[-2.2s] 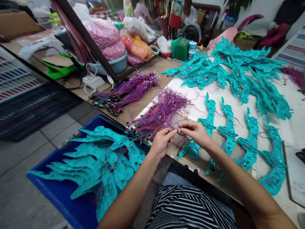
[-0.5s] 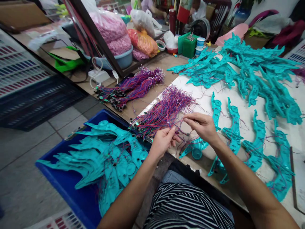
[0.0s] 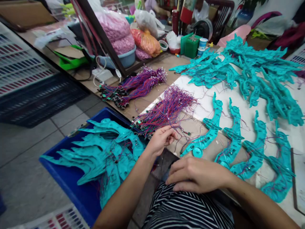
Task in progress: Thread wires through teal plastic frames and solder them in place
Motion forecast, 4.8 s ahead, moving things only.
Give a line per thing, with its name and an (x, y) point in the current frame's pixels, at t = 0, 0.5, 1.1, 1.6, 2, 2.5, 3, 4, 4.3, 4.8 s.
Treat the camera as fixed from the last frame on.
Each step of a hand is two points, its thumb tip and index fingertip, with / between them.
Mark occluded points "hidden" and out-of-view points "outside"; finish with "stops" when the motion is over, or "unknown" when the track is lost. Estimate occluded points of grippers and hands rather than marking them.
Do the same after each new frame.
red and blue wire harness: (177, 128) (176, 130) (181, 128) (183, 131) (184, 133) (188, 132) (189, 130) (192, 127) stops
left hand: (177, 129)/(180, 126) (175, 129)/(175, 134) (181, 132)/(178, 129) (185, 129)/(182, 136) (186, 131)/(183, 138) (189, 128)/(185, 134) (193, 127)/(188, 130) (196, 120)/(189, 124) (198, 120)/(190, 124) (195, 128)/(194, 123)
right hand: (173, 181)/(169, 182) (181, 130)/(178, 131) (185, 128)/(181, 129) (185, 128)/(182, 129) (184, 130)/(182, 132) (187, 127)/(187, 128) (191, 127)/(188, 127) (195, 126)/(192, 127) (193, 128)/(191, 127) (198, 119)/(197, 122)

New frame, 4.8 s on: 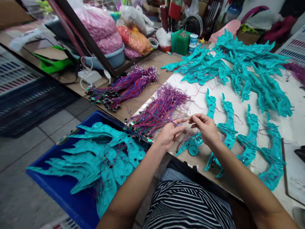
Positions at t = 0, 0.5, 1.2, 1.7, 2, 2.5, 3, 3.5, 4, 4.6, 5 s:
red and blue wire harness: (186, 124) (178, 131) (176, 128) (172, 122) (172, 121) (172, 122) (171, 124) (172, 125) (170, 124) (164, 126) (165, 128)
left hand: (188, 126)/(188, 121) (181, 135)/(181, 125) (173, 128)/(167, 131) (173, 120)/(172, 127) (169, 119)/(170, 123) (170, 121)/(166, 124) (171, 123)/(168, 122) (171, 124)/(168, 123) (169, 127)/(168, 123) (167, 127)/(168, 133) (167, 130)/(164, 136)
right hand: (191, 117)/(191, 119) (178, 132)/(178, 135) (188, 121)/(184, 120) (170, 115)/(172, 119) (173, 111)/(174, 113) (174, 123)/(171, 119) (176, 123)/(173, 119) (177, 124)/(174, 123) (174, 118)/(175, 114) (162, 124)/(167, 125) (163, 124)/(169, 125)

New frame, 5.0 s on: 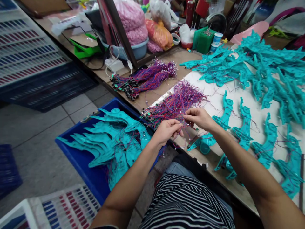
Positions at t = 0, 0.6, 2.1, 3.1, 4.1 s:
red and blue wire harness: (183, 122) (182, 118) (188, 127) (182, 120) (183, 120)
left hand: (185, 124)/(181, 129) (184, 121)/(182, 123) (191, 123)/(186, 126) (186, 122)/(182, 125) (182, 122)/(182, 121)
right hand: (181, 118)/(186, 120) (180, 107)/(184, 107) (189, 136)/(187, 135) (182, 116)/(184, 120) (186, 117)/(187, 121)

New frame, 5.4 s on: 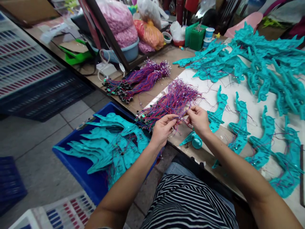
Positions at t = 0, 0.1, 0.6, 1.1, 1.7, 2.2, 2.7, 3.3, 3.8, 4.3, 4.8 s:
red and blue wire harness: (181, 118) (181, 117) (179, 116) (178, 115) (175, 113) (175, 112) (172, 110) (174, 103) (171, 95) (171, 100) (174, 95)
left hand: (178, 120)/(178, 117) (178, 119)/(178, 116) (174, 119)/(173, 117) (172, 118)/(170, 115) (171, 112)/(169, 115) (167, 110)/(162, 114) (168, 109)/(164, 114) (160, 106)/(157, 111) (156, 93)/(155, 98) (171, 100)/(169, 103) (162, 93)/(157, 99)
right hand: (185, 107)/(186, 112) (185, 108)/(186, 112) (187, 102)/(190, 105) (188, 103)/(190, 105) (185, 108)/(185, 109) (190, 94)/(194, 100) (186, 95)/(188, 98) (194, 87)/(193, 88) (191, 90)/(185, 87) (175, 96)/(173, 99) (192, 87)/(190, 80)

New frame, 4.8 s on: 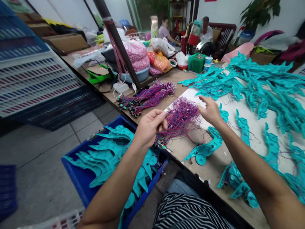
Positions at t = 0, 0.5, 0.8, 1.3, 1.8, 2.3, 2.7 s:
red and blue wire harness: (180, 113) (199, 157) (219, 221) outside outside outside (238, 207)
left hand: (172, 112)/(167, 116) (190, 170)/(188, 170) (185, 183)/(183, 186) unknown
right hand: (196, 106)/(194, 99) (214, 159)/(207, 161) outside outside/(256, 226) outside outside outside/(235, 213)

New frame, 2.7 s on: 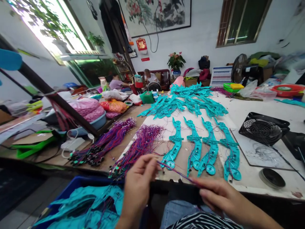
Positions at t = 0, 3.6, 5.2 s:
red and blue wire harness: (175, 170) (164, 144) (166, 152)
left hand: (159, 159)/(158, 159) (159, 147)/(158, 145) (167, 154)/(165, 156)
right hand: (198, 192)/(186, 180) (267, 173)/(265, 172) unknown

